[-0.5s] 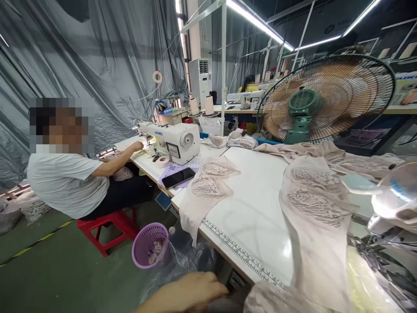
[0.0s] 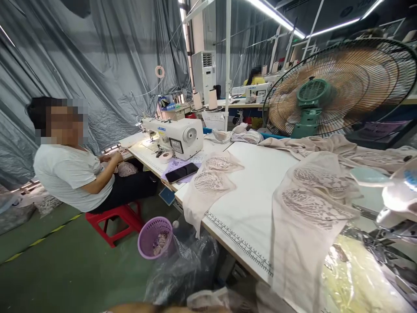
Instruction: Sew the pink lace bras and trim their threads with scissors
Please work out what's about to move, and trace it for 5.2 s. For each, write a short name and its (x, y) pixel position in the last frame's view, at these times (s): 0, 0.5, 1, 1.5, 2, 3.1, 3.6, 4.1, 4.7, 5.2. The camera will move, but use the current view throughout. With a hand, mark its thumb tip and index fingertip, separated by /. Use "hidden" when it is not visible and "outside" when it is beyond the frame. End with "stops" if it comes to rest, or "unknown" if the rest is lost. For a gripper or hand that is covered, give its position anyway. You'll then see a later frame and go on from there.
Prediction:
pink lace bra: (212, 302) outside outside outside outside outside outside outside outside outside

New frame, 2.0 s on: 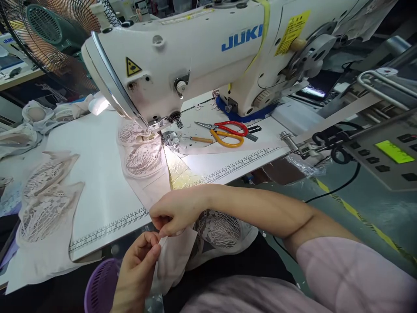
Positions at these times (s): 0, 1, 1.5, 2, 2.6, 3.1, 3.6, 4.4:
red and orange handled scissors: (225, 132) (217, 132) (213, 184) (208, 258) (203, 256) (208, 259) (244, 231) (200, 261)
pink lace bra: (199, 242) (192, 245) (189, 246) (190, 248) (190, 243) (185, 249) (201, 251) (197, 240)
right hand: (163, 236)/(167, 232) (229, 131)/(225, 128) unknown

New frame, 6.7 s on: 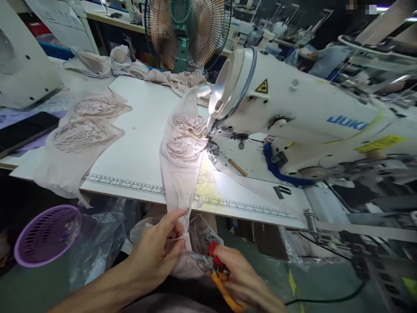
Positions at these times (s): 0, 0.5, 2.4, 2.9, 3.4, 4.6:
red and orange handled scissors: (214, 268) (203, 244) hidden (185, 256) (167, 250) (205, 253)
pink lace bra: (189, 252) (181, 259) (156, 261) (162, 254) (189, 243) (175, 251)
left hand: (175, 235)/(187, 213) (180, 249)/(187, 236) (162, 244)/(150, 249) (160, 239)/(146, 248) (160, 244)/(155, 256) (167, 240)/(161, 249)
right hand: (204, 271)/(214, 273) (184, 246)/(195, 245) unknown

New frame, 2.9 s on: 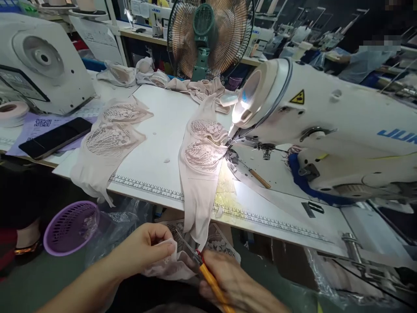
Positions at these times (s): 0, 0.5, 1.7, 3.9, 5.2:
red and orange handled scissors: (203, 268) (187, 259) (225, 269) (222, 264) (217, 269)
pink lace bra: (182, 263) (210, 256) (195, 262) (195, 264) (196, 260)
left hand: (181, 248)/(165, 255) (182, 253)/(176, 265) (187, 249)/(181, 257) (191, 263)/(180, 265) (194, 264)/(181, 265)
right hand: (199, 291)/(209, 276) (172, 278)/(187, 263) (213, 294)/(232, 273) (208, 276)/(227, 270) (205, 291)/(227, 275)

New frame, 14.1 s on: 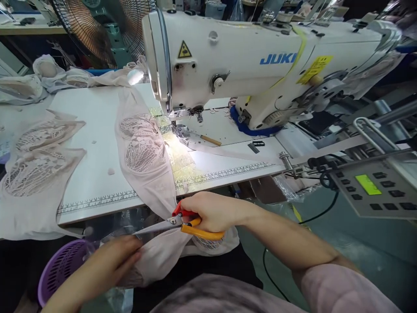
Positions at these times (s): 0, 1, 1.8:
red and orange handled scissors: (182, 223) (169, 217) (165, 225)
pink lace bra: (176, 252) (191, 239) (191, 242)
left hand: (141, 251)/(145, 252) (171, 232)/(164, 239) (177, 231)/(167, 236)
right hand: (190, 228)/(192, 222) (173, 228)/(184, 215) (173, 235)/(179, 222)

